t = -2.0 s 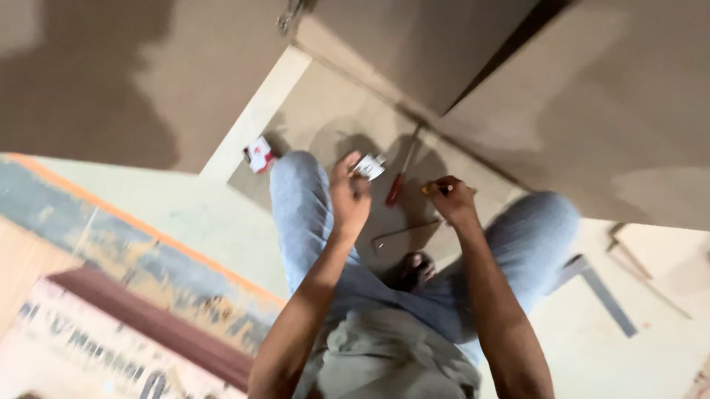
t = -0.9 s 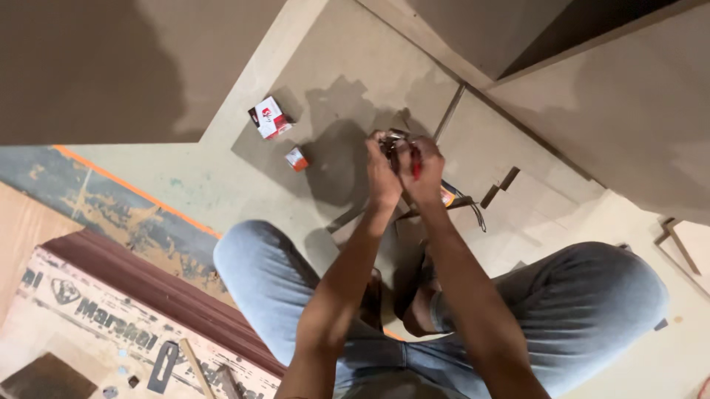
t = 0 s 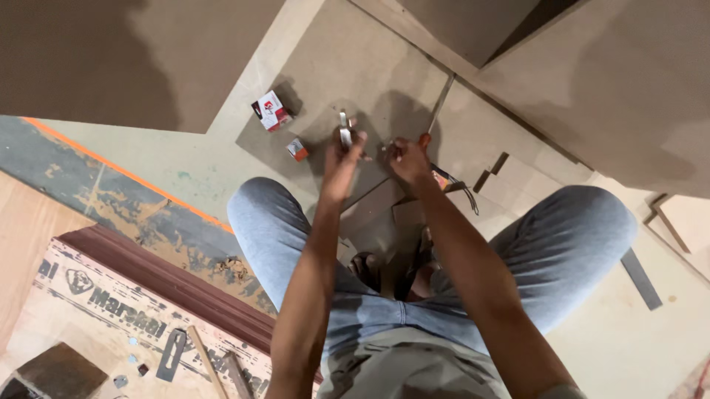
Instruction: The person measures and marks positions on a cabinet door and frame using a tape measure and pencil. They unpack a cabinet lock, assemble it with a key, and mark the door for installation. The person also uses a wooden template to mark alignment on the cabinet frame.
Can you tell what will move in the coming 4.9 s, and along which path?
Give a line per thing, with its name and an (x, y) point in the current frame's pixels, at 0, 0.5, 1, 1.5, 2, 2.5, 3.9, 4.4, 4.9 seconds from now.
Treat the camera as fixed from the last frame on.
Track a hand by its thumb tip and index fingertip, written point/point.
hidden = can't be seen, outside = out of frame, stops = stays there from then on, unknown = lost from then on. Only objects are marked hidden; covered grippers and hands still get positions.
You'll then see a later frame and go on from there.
silver cabinet lock: (345, 132) (480, 83) hidden hidden hidden hidden hidden hidden hidden
red pencil: (423, 143) (543, 188) hidden hidden hidden hidden hidden hidden hidden
left hand: (359, 135)/(355, 122) (449, 98)/(456, 70) unknown
right hand: (394, 153)/(395, 151) (510, 147)/(536, 106) unknown

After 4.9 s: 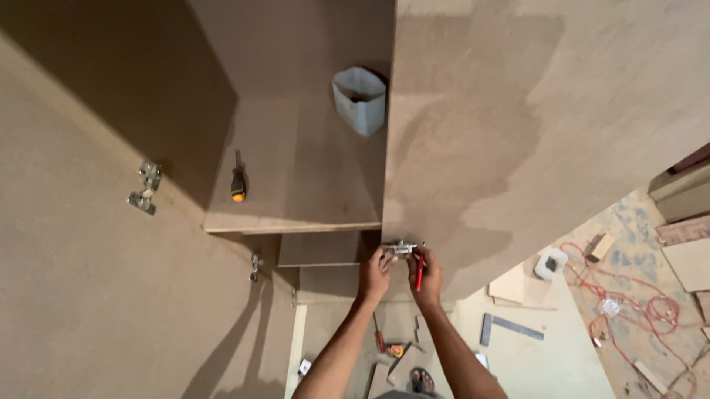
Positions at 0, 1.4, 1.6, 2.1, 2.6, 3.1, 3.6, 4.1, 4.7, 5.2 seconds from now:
silver cabinet lock: (403, 248) (362, 317) (367, 329) (367, 371) (367, 389) (394, 395) (377, 373) (427, 358) (478, 349) (454, 354)
red pencil: (419, 272) (397, 350) (387, 360) outside outside outside (387, 387) (441, 365) (498, 356) (472, 359)
brown hinged cabinet door: (122, 272) (122, 272) (122, 272) (122, 272) (122, 272) (156, 347) (140, 362) (205, 273) (275, 224) (274, 242)
left hand: (394, 259)/(389, 250) (356, 313)/(366, 313) (360, 328)/(368, 324) (360, 380)/(365, 388) (339, 391)/(346, 395) outside outside (363, 344)/(352, 355) (382, 269)/(377, 281) (375, 262)/(374, 265)
right hand: (410, 255)/(415, 248) (381, 327)/(383, 319) (369, 342)/(377, 327) (361, 383)/(370, 370) (364, 390)/(371, 385) (388, 385)/(390, 389) (374, 370)/(376, 370) (427, 348)/(427, 346) (481, 338)/(481, 340) (456, 344)/(457, 344)

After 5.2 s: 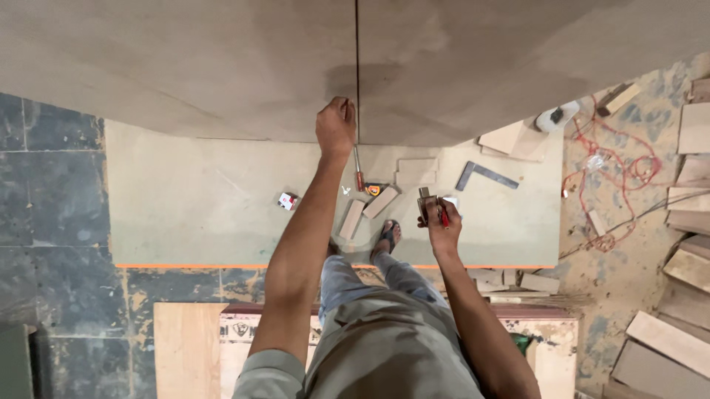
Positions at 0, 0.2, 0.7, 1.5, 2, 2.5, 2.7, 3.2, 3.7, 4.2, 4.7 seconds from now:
silver cabinet lock: (427, 205) (412, 209) (374, 250) (396, 227) (411, 211) (408, 206) stops
red pencil: (444, 215) (426, 221) (384, 259) (400, 232) (409, 223) (433, 236) (454, 228) (449, 227) (407, 217) stops
brown hinged cabinet door: (194, 64) (287, 118) stops
small silver keys: (346, 191) (346, 191) (346, 191) (346, 191) (350, 191) (380, 201) (398, 212) (399, 206) (396, 207) hidden hidden
blue lock ring: (455, 216) (455, 216) (455, 216) (455, 216) (455, 216) (455, 216) (455, 216) (446, 209) (413, 199) stops
left hand: (350, 102)/(348, 105) (340, 140)/(339, 137) (303, 233)/(303, 232) (343, 223)/(342, 224) (345, 187)/(341, 189) (373, 204)/(374, 200) (393, 216)/(394, 214) (392, 210)/(396, 210) (390, 211)/(394, 211) (395, 213)/(406, 205) (391, 216)/(404, 206)
right hand: (431, 200)/(432, 199) (413, 206)/(414, 206) (373, 246)/(376, 246) (394, 227)/(397, 224) (408, 214)/(416, 213) (439, 230)/(440, 227) (463, 224)/(462, 224) (451, 220)/(455, 219) (407, 209)/(414, 205) stops

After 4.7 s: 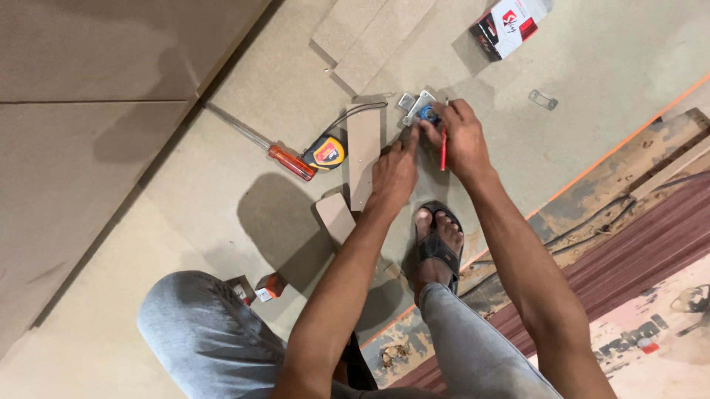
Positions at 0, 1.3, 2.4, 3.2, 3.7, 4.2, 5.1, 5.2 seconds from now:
red pencil: (444, 145) (447, 150) (446, 156) (441, 153) (432, 145) (442, 180) (450, 168) (448, 170)
small silver keys: hidden hidden hidden hidden (406, 114) (424, 139) (436, 138) (435, 138)
left hand: (408, 162)/(414, 120) (408, 164)/(417, 117) (425, 118)/(422, 115) (420, 117)/(415, 109) (409, 117)/(404, 113) (415, 136)/(427, 125) (422, 143)/(425, 117) (418, 136)/(419, 116)
right hand: (424, 124)/(433, 105) (424, 126)/(443, 114) (429, 131)/(438, 112) (425, 129)/(434, 109) (420, 127)/(425, 104) (421, 155)/(431, 137) (434, 135)/(437, 122) (437, 138)/(436, 126)

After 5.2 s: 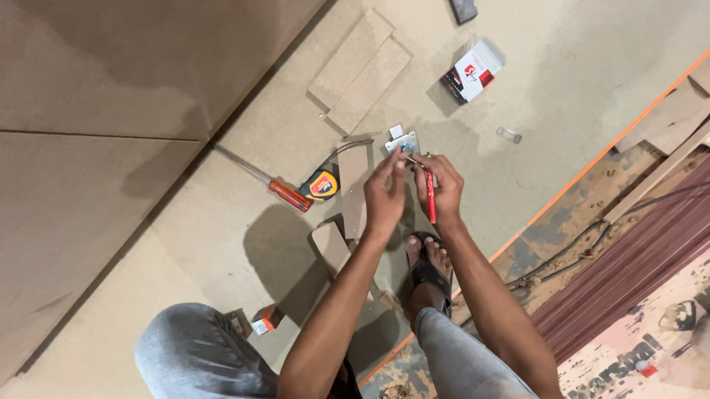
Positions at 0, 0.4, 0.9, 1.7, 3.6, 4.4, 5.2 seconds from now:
red pencil: (430, 194) (427, 207) (453, 190) (432, 169) hidden (408, 214) (444, 217)
small silver keys: (412, 160) (411, 164) (416, 167) (412, 154) hidden (523, 90) (523, 90)
red, white and black lock box: (238, 323) (238, 323) (238, 323) (238, 323) (219, 331) (356, 204) (380, 192)
left hand: (402, 165)/(402, 149) (403, 156)/(405, 157) (405, 159)/(408, 157) (401, 188)/(400, 154) (227, 319)/(207, 327) (340, 200)/(357, 193) (354, 178)/(366, 176)

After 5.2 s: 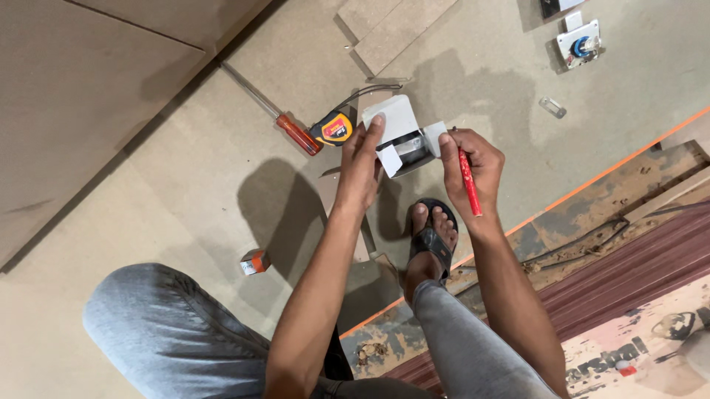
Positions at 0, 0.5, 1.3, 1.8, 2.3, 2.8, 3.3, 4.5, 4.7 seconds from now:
red pencil: (468, 181) (483, 168) (480, 146) (549, 167) (507, 155) (507, 144) (534, 137) (490, 163) (479, 174)
red, white and black lock box: (402, 142) (424, 122) (430, 103) (469, 171) (531, 174) stops
cabinet lock in clear plastic bag: (408, 146) (422, 121) (473, 121) (505, 122) (466, 130) (454, 121) (480, 121) (444, 142) (442, 130)
left hand: (374, 123)/(387, 123) (399, 135)/(402, 101) (422, 142)/(428, 110) (459, 183)/(442, 140) (451, 134)/(445, 128) (430, 111)/(430, 117) (422, 115)/(428, 101) (428, 121)/(435, 120) (421, 113)/(431, 111)
right hand: (444, 137)/(440, 142) (464, 126)/(455, 131) (461, 114)/(433, 106) (531, 125)/(525, 117) (484, 123)/(482, 117) (481, 114)/(483, 107) (510, 103)/(504, 104) (457, 132)/(477, 125) (465, 130)/(474, 132)

